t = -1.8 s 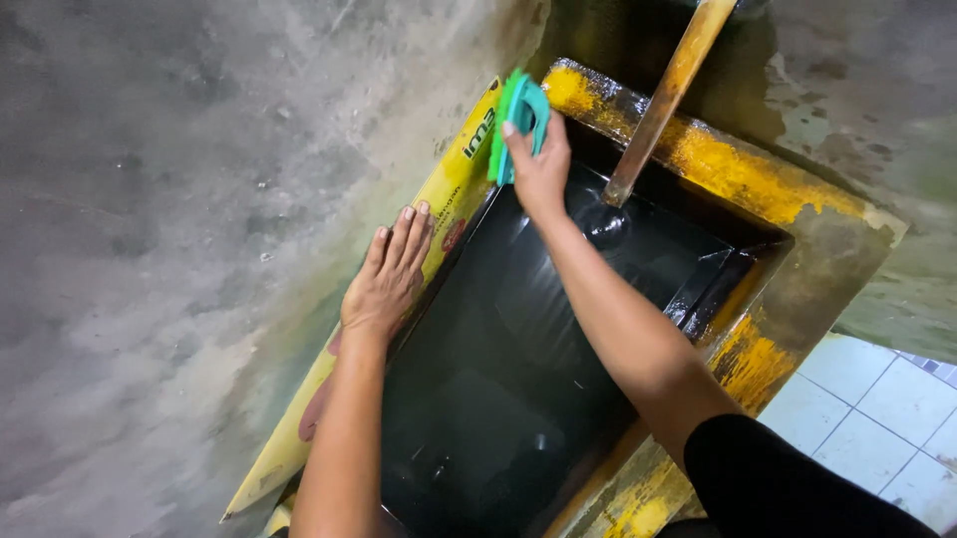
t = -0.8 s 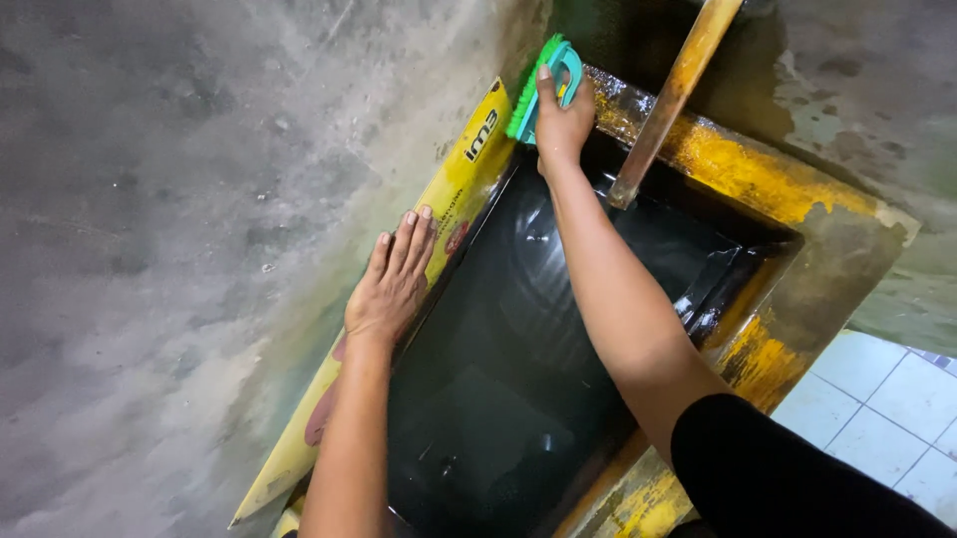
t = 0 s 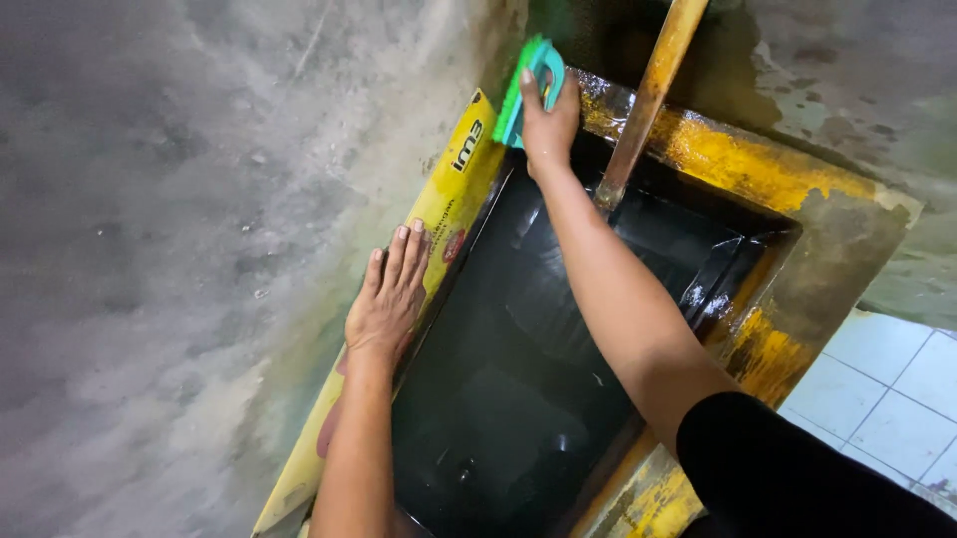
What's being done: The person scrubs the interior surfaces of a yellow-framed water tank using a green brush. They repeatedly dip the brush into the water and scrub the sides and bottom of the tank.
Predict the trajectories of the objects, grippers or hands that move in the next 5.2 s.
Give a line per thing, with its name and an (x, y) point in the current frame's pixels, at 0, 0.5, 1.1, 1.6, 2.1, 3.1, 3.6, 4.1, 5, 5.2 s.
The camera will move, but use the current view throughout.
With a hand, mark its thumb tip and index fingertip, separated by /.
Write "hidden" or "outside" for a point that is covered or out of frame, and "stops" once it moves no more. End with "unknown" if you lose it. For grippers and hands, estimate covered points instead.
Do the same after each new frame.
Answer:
green scrub brush: (532, 87) (506, 121) (518, 141) (532, 94) (536, 130) (532, 113) outside (549, 25) (554, 58) (552, 62)
right hand: (524, 72)/(536, 69) (499, 112)/(512, 104) (505, 142)/(533, 136) (520, 97)/(548, 86) (521, 142)/(547, 122) (508, 122)/(531, 117) (492, 20)/(500, 23) (502, 33)/(523, 41) (532, 48)/(539, 58) (522, 60)/(536, 67)

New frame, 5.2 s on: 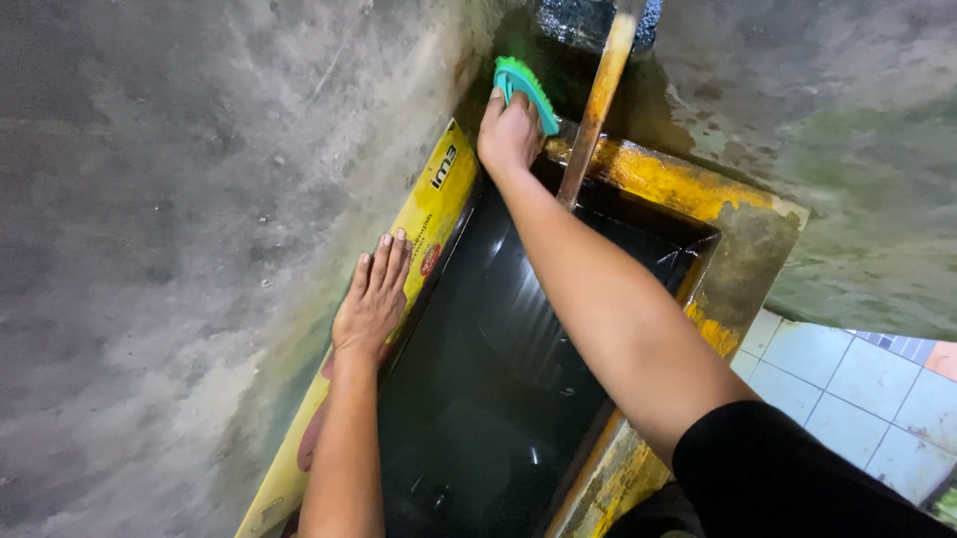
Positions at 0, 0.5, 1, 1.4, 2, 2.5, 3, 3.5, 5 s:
green scrub brush: (523, 91) (490, 88) (492, 164) (507, 107) (519, 120) (499, 180) (502, 94) (510, 230) (437, 206)
left hand: (392, 286)/(403, 242) (392, 282)/(402, 239) (390, 281)/(401, 237) (394, 280)/(405, 238) (395, 278)/(406, 235) (395, 282)/(409, 238) (396, 278)/(408, 236) (398, 279)/(409, 237) (402, 269)/(404, 227)
right hand: (496, 89)/(510, 96) (499, 79)/(510, 65) (502, 152)/(516, 144) (498, 118)/(527, 90) (512, 123)/(536, 104) (503, 168)/(516, 153) (485, 109)/(517, 81) (500, 234)/(518, 214) (423, 220)/(454, 191)

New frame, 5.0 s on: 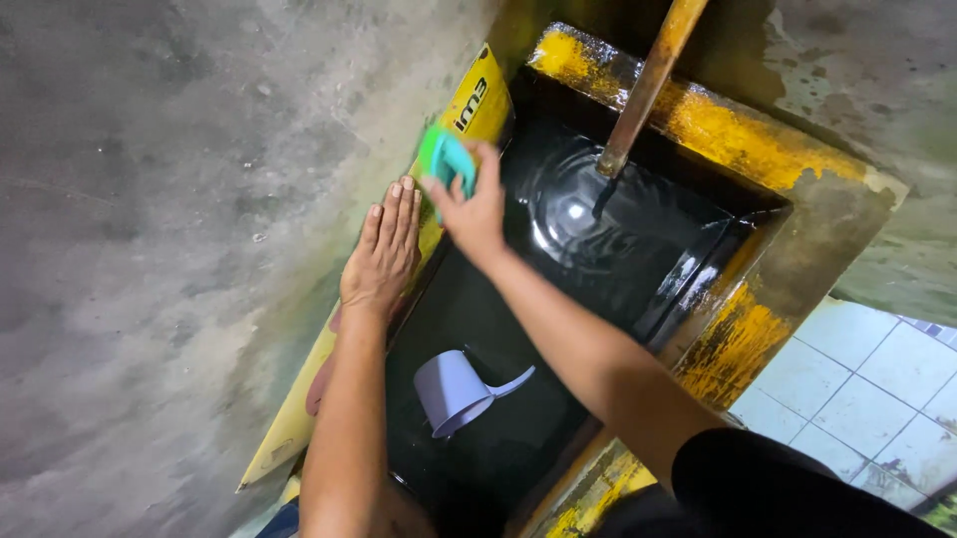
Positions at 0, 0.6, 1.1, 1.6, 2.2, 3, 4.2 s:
green scrub brush: (447, 163) (514, 82) (489, 177) (496, 167) (519, 128) (580, 284) (649, 261)
left hand: (409, 235)/(411, 189) (410, 236)/(416, 189) (417, 227)/(420, 181) (411, 230)/(415, 184) (411, 229)/(416, 183) (421, 291)/(407, 225) (592, 372)/(563, 351)
right hand: (432, 179)/(465, 145) (500, 81)/(525, 70) (486, 165)/(503, 157) (494, 154)/(506, 147) (516, 111)/(532, 110) (583, 296)/(582, 269) (656, 261)/(646, 239)

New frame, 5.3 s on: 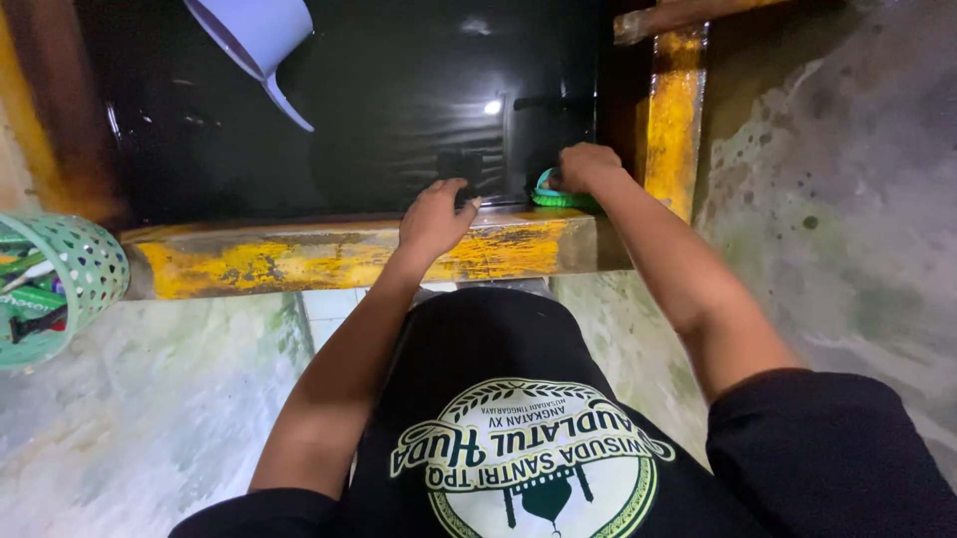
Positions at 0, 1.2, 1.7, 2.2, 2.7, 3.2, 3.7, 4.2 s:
green scrub brush: (564, 190) (514, 200) (566, 193) (558, 199) (540, 194) (582, 195) (485, 209) (582, 196)
left hand: (477, 200)/(461, 178) (465, 189)/(454, 171) (468, 193)/(455, 176) (473, 174)/(462, 162) (472, 184)/(466, 168) (466, 188)/(458, 172) (458, 177)/(451, 168) (465, 182)/(453, 167)
right hand: (545, 187)/(571, 171) (501, 197)/(524, 182) (545, 189)/(573, 172) (532, 196)/(553, 180) (541, 173)/(548, 167) (576, 184)/(592, 173) (467, 203)/(484, 188) (563, 192)/(591, 172)

